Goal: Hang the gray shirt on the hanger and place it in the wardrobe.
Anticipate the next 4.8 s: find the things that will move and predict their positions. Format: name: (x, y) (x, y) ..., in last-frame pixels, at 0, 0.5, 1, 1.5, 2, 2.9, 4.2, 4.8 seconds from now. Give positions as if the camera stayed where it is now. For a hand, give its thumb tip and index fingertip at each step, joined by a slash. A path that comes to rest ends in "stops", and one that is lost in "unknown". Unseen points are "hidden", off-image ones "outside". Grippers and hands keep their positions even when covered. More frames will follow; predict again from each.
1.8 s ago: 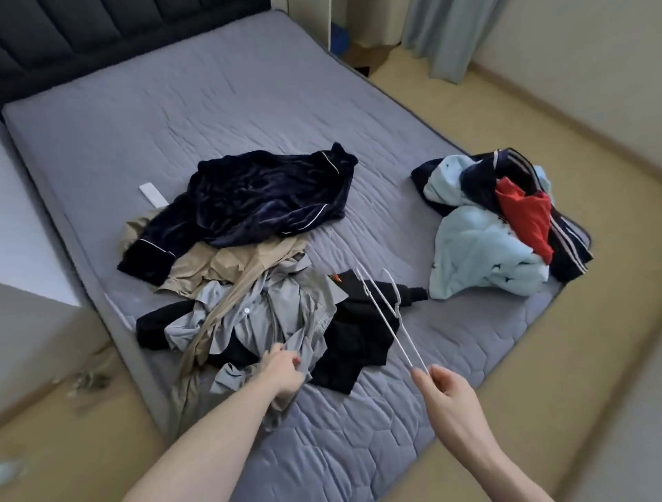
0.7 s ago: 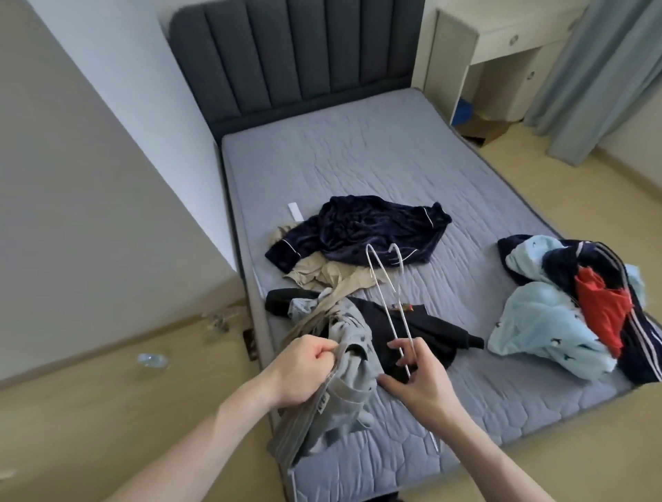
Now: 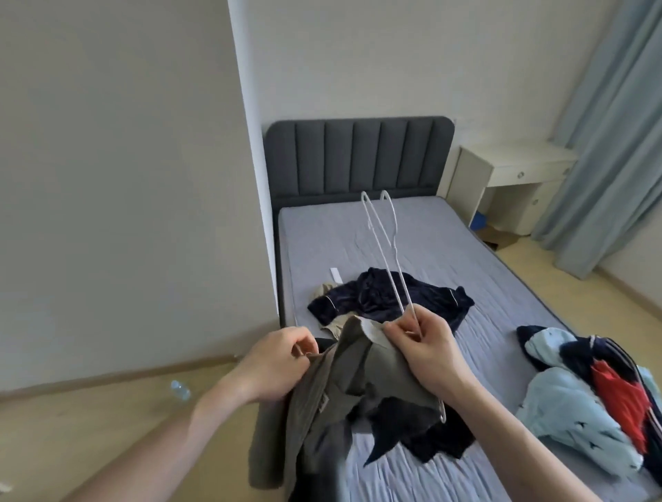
gray button-up shirt: (341, 398) (345, 379) (305, 379) (280, 360) (279, 364) (296, 386) (188, 390) (199, 397)
white wire hanger: (398, 279) (363, 254) (374, 255) (381, 257) (364, 234) (389, 249) (311, 310) (274, 309)
left hand: (307, 355)/(315, 360) (320, 336)/(306, 340) (280, 257)/(278, 281) (203, 230)/(187, 260) (195, 220)/(187, 250) (291, 371)/(283, 372) (171, 236)/(133, 253) (220, 203)/(196, 245)
right hand: (385, 325)/(420, 338) (367, 290)/(403, 299) (369, 270)/(407, 296) (368, 298)/(407, 295) (371, 267)/(399, 270) (360, 231)/(378, 239) (360, 303)/(339, 325) (306, 312)/(308, 356)

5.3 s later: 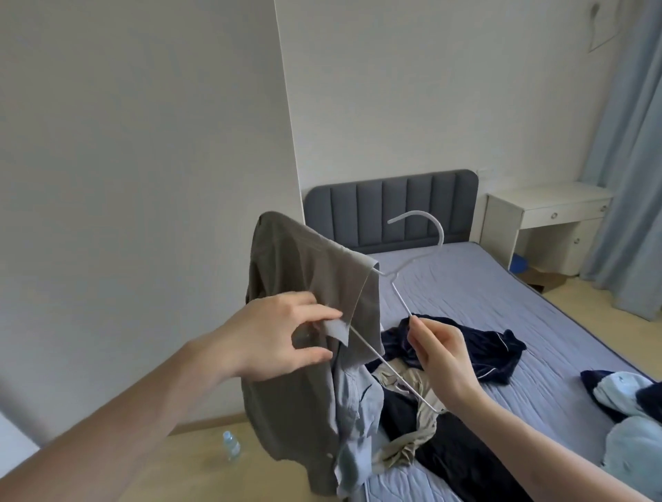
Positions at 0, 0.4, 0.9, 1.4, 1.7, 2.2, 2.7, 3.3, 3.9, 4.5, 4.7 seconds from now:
gray button-up shirt: (310, 357) (302, 365) (289, 369) (270, 368) (291, 380) (303, 361) (325, 349) (250, 358) (14, 445) outside outside
white wire hanger: (385, 311) (378, 307) (378, 283) (366, 278) (312, 310) (307, 264) (309, 260) (235, 277) outside outside outside
left hand: (331, 345)/(342, 308) (321, 257)/(318, 243) (298, 233)/(270, 240) (274, 221)/(245, 231) (223, 261)/(204, 266) (232, 248)/(216, 267) (244, 266)/(229, 288) (148, 290)/(123, 321) outside outside outside
right hand: (411, 318)/(429, 354) (407, 319)/(428, 355) (428, 376)/(422, 369) (322, 358)/(332, 368) (385, 286)/(384, 300) (316, 274)/(321, 286) (288, 316)/(287, 313) (303, 266)/(301, 267) outside outside outside

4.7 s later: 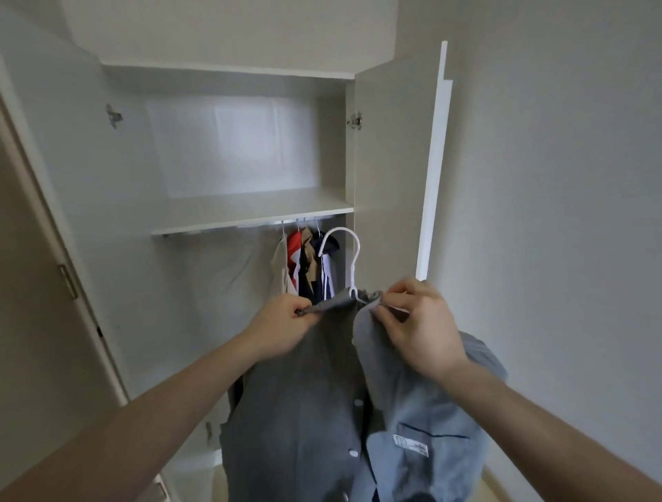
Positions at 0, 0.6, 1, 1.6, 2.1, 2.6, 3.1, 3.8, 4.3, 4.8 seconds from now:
gray button-up shirt: (352, 409) (345, 321) (327, 296) (295, 325) (277, 326) (270, 310) (272, 303) (275, 305) (275, 301) (271, 310)
white wire hanger: (354, 326) (328, 237) (305, 227) (279, 258) (266, 260) (265, 248) (270, 242) (274, 245) hidden hidden
left hand: (320, 311)/(306, 332) (303, 243)/(308, 251) (278, 231)/(275, 240) (268, 259)/(264, 267) (249, 268)/(255, 256) (222, 269)/(221, 262) (228, 268)/(225, 263) (234, 271)/(230, 265) (223, 279)/(221, 275) (228, 279)/(230, 281)
right hand: (376, 307)/(376, 314) (319, 247)/(322, 249) (343, 224)/(341, 215) (311, 281)/(305, 286) (275, 277)/(276, 292) (271, 265)/(270, 268) (275, 249)/(274, 254) (280, 247)/(279, 252) (271, 247)/(274, 243) (233, 264)/(236, 269)

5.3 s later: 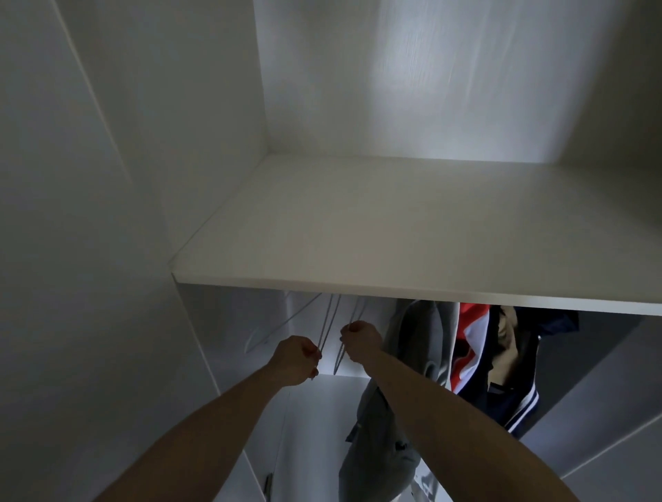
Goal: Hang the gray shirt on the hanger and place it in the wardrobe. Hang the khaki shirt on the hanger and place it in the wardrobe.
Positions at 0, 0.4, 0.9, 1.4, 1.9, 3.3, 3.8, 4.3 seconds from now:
white wire hanger: (349, 333) (375, 338) (405, 393) outside outside hidden hidden hidden
left hand: (312, 357)/(316, 364) (303, 354)/(308, 361) (317, 391)/(299, 366) (376, 494)/(375, 443) outside unknown
right hand: (345, 333)/(343, 337) (377, 345)/(371, 340) (424, 434)/(419, 444) outside unknown

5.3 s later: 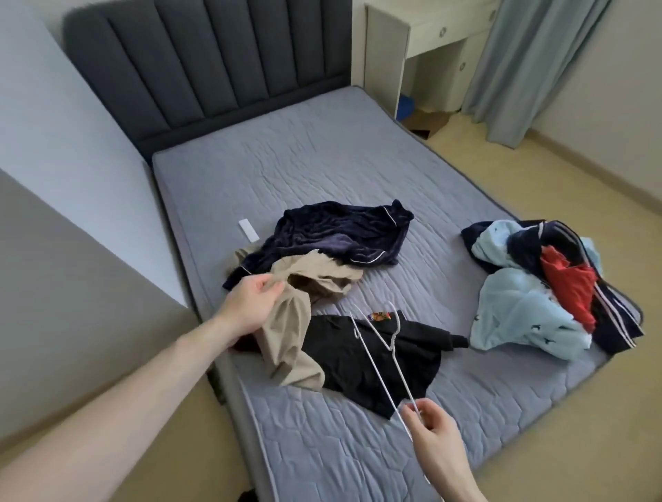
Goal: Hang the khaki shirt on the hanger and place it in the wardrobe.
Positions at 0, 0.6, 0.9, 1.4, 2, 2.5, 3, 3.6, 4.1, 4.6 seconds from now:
white wire hanger: (385, 362) (301, 453) outside outside hidden hidden outside outside outside hidden
khaki shirt: (295, 305) (266, 336) (234, 357) (265, 411) (283, 404) (323, 453) (277, 483) (35, 488) outside (167, 475)
right hand: (402, 412)/(403, 424) outside outside outside unknown

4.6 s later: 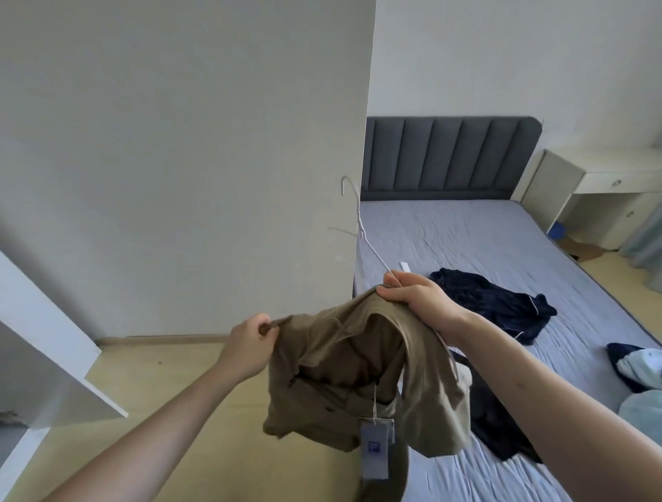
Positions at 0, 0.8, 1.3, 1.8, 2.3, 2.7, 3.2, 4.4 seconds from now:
white wire hanger: (374, 269) (387, 228) (405, 228) (378, 241) (462, 270) (444, 294) (404, 315) (404, 297)
khaki shirt: (367, 373) (423, 373) (414, 370) (412, 374) (379, 359) (287, 369) (283, 343) (362, 316)
left hand: (273, 328)/(269, 336) (373, 366)/(370, 359) (341, 368)/(339, 376) (365, 340)/(370, 341) (337, 266)/(350, 280) (300, 264)/(309, 285) (280, 231)/(300, 239) (354, 255)/(369, 228)
right hand: (378, 292)/(402, 288) (405, 257)/(430, 256) (422, 259)/(450, 261) (399, 272)/(428, 270) (465, 257)/(475, 291) (484, 282)/(479, 320) (439, 302)/(450, 343) (426, 289)/(438, 331)

